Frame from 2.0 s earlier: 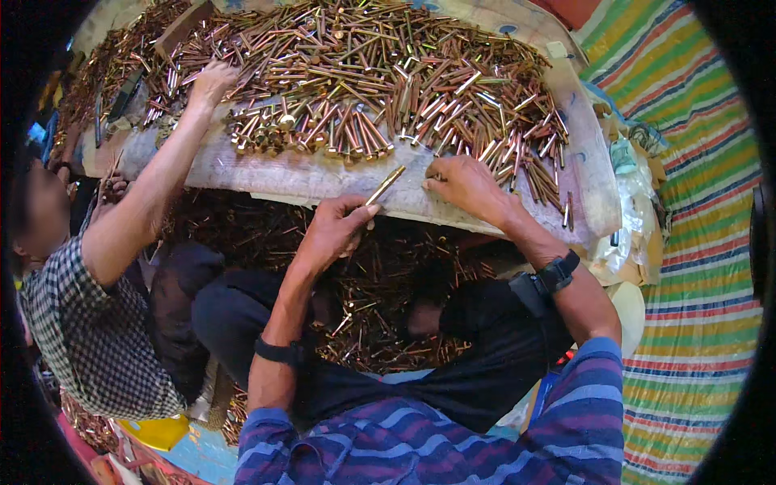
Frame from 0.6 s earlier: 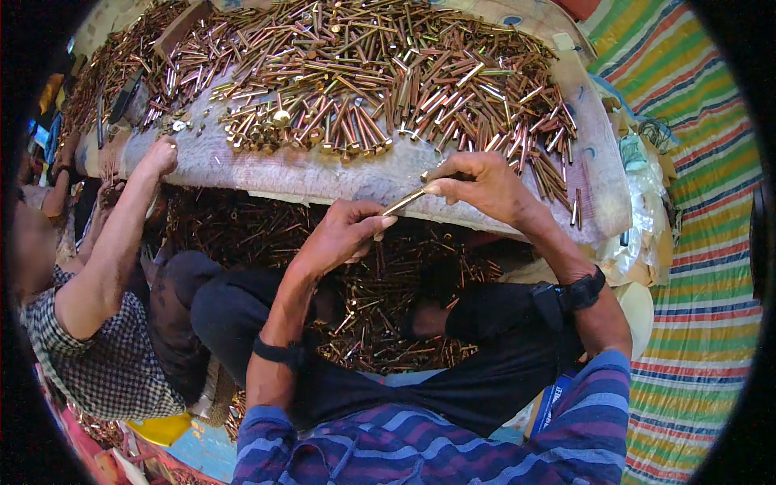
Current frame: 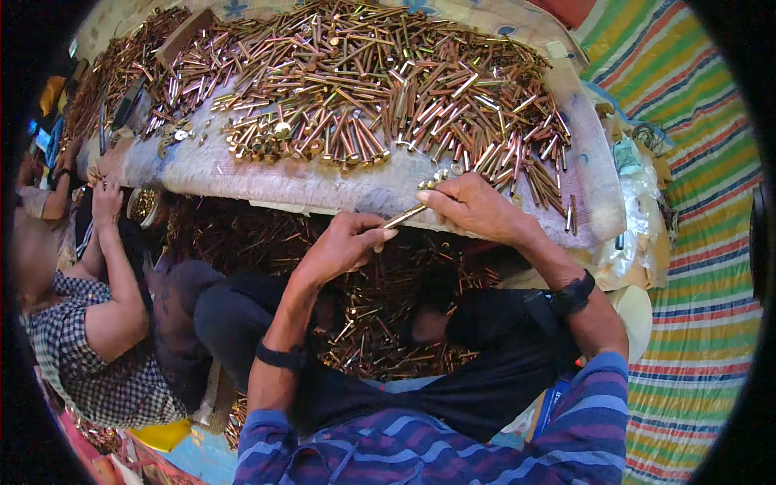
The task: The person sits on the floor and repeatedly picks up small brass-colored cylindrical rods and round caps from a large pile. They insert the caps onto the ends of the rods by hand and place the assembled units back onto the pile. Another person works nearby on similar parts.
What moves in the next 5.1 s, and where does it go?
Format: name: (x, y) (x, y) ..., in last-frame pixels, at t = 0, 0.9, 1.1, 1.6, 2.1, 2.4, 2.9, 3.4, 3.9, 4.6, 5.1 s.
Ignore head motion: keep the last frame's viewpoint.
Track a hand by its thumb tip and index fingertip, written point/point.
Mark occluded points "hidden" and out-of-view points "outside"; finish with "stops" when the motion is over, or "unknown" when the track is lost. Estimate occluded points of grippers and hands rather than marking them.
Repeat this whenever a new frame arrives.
small brass cap nut: (426, 205) (414, 194) (413, 193) (427, 213) hidden hidden hidden hidden hidden hidden hidden
bunch of brass bolts: hidden hidden hidden hidden hidden hidden (381, 151) (380, 188) (374, 200) (392, 211) (403, 229)
left hand: (394, 233)/(384, 248) (385, 227)/(376, 245) (383, 227)/(374, 241) (397, 245)/(386, 251) (403, 253)/(390, 243) (400, 241)/(393, 238) (384, 220)/(387, 221) (377, 191)/(402, 197) (385, 208)/(396, 214) (400, 228)/(404, 225) (407, 250)/(413, 244)
right hand: (424, 202)/(443, 213) (415, 193)/(433, 211) (410, 184)/(434, 209) (370, 151)/(394, 145) (370, 152)/(396, 143) (369, 156)/(392, 143) (376, 151)/(404, 158) (384, 212)/(400, 216) (391, 226)/(396, 224) (408, 199)/(410, 195) (402, 219)/(409, 224)

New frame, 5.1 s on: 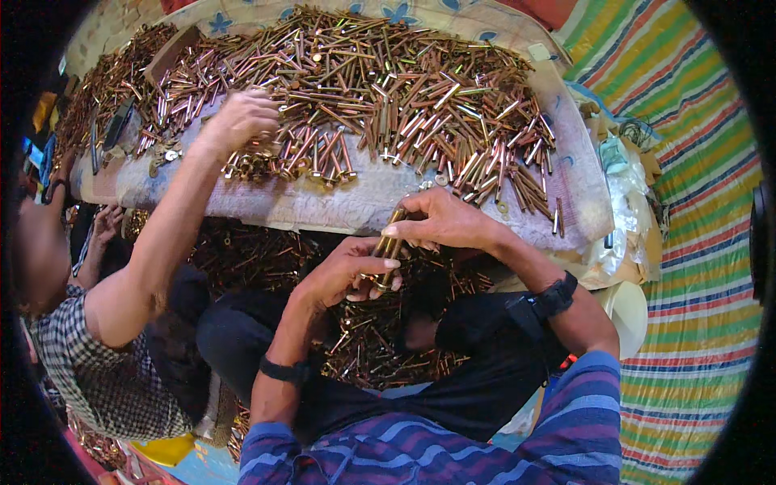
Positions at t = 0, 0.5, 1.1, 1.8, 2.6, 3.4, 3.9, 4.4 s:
bunch of brass bolts: (389, 242) (395, 243) (391, 240) (379, 221) (386, 224) (385, 225) (373, 218) (371, 219)
copper-colored sleeve tube: hidden hidden hidden hidden (438, 164) (420, 195) (391, 208) (389, 211)
left hand: (394, 263)/(401, 256) (396, 264)/(402, 260) (399, 264)/(401, 263) (389, 239)/(391, 240) (390, 242)/(392, 244) (389, 244)/(393, 246) (383, 233)/(386, 233) (381, 236)/(383, 237)
right hand: (388, 234)/(396, 237) (396, 231)/(403, 236) (395, 224)/(401, 231) (457, 163)/(471, 163) (438, 164)/(433, 167) (415, 205)/(414, 210) (415, 204)/(412, 200) (412, 200)/(416, 190)

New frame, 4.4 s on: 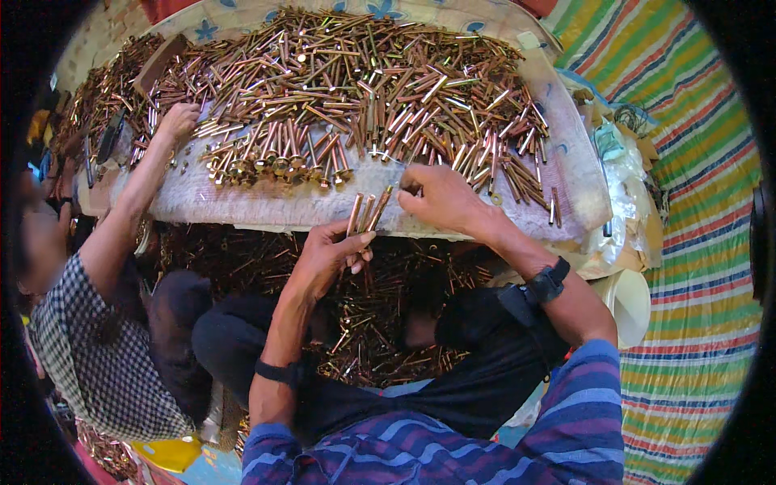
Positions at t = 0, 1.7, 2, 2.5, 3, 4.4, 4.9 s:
bunch of brass bolts: (361, 217) (381, 244) (383, 246) (386, 250) (382, 246) (377, 224) (374, 215)
copper-colored sleeve tube: (380, 209) (397, 237) (400, 240) (403, 244) (404, 240) hidden hidden
left hand: (372, 234)/(375, 235) (378, 261)/(384, 260) (381, 259)/(381, 263) (385, 263)/(386, 266) (385, 261)/(385, 266) (378, 245)/(383, 243) (376, 240)/(379, 235)
right hand: (402, 196)/(406, 186) (412, 224)/(428, 228) (412, 221)/(433, 242) (413, 234)/(438, 256) (417, 227)/(434, 239) (466, 168)/(460, 161) (450, 171)/(449, 159)

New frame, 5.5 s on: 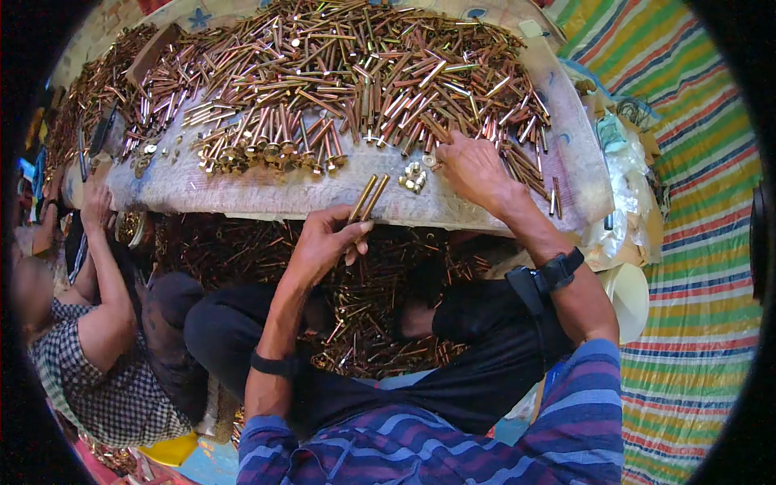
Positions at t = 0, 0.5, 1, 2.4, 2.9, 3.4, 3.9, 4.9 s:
bunch of brass bolts: (369, 200) (370, 199) (374, 203) (349, 193) (339, 179) (335, 180) (335, 179) (358, 185)
bronze sleeve tube: (440, 133) (440, 133) (418, 152) (387, 187) (480, 129) (472, 141) (452, 170) (439, 172)
left hand: (369, 225)/(372, 223) (367, 223)/(373, 222) (372, 227)/(376, 227) (360, 217)/(362, 207) (354, 202)/(358, 195) (351, 200)/(353, 193) (351, 200)/(355, 196) (369, 208)/(372, 201)
right hand: (449, 166)/(448, 157) (446, 161)/(450, 149) (425, 142)/(421, 125) (389, 177)/(391, 188) (487, 118)/(493, 131) (485, 128)/(493, 136) (451, 163)/(458, 166) (442, 164)/(447, 178)

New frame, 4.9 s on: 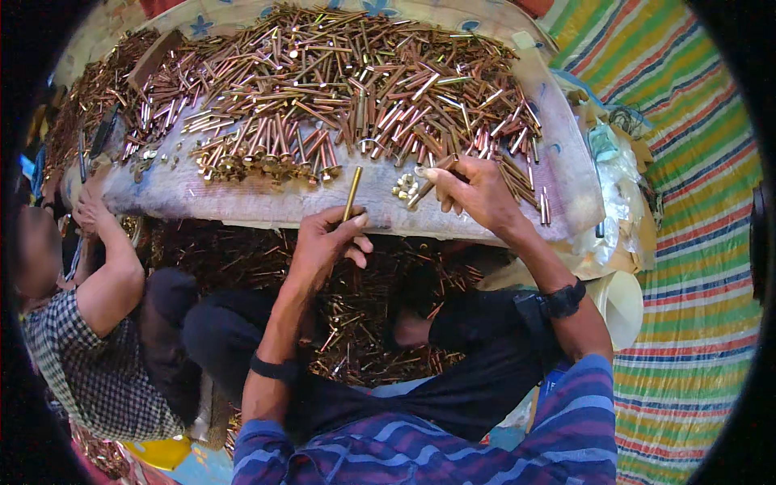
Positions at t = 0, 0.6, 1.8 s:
bunch of brass bolts: (352, 195) (368, 207) (349, 191)
bronze sleeve tube: (430, 183) (402, 202) (450, 152)
left hand: (363, 218)/(365, 211) (379, 233)/(388, 230) (365, 215)/(372, 210)
right hand: (433, 175)/(439, 188) (406, 196)/(404, 202) (453, 137)/(459, 161)

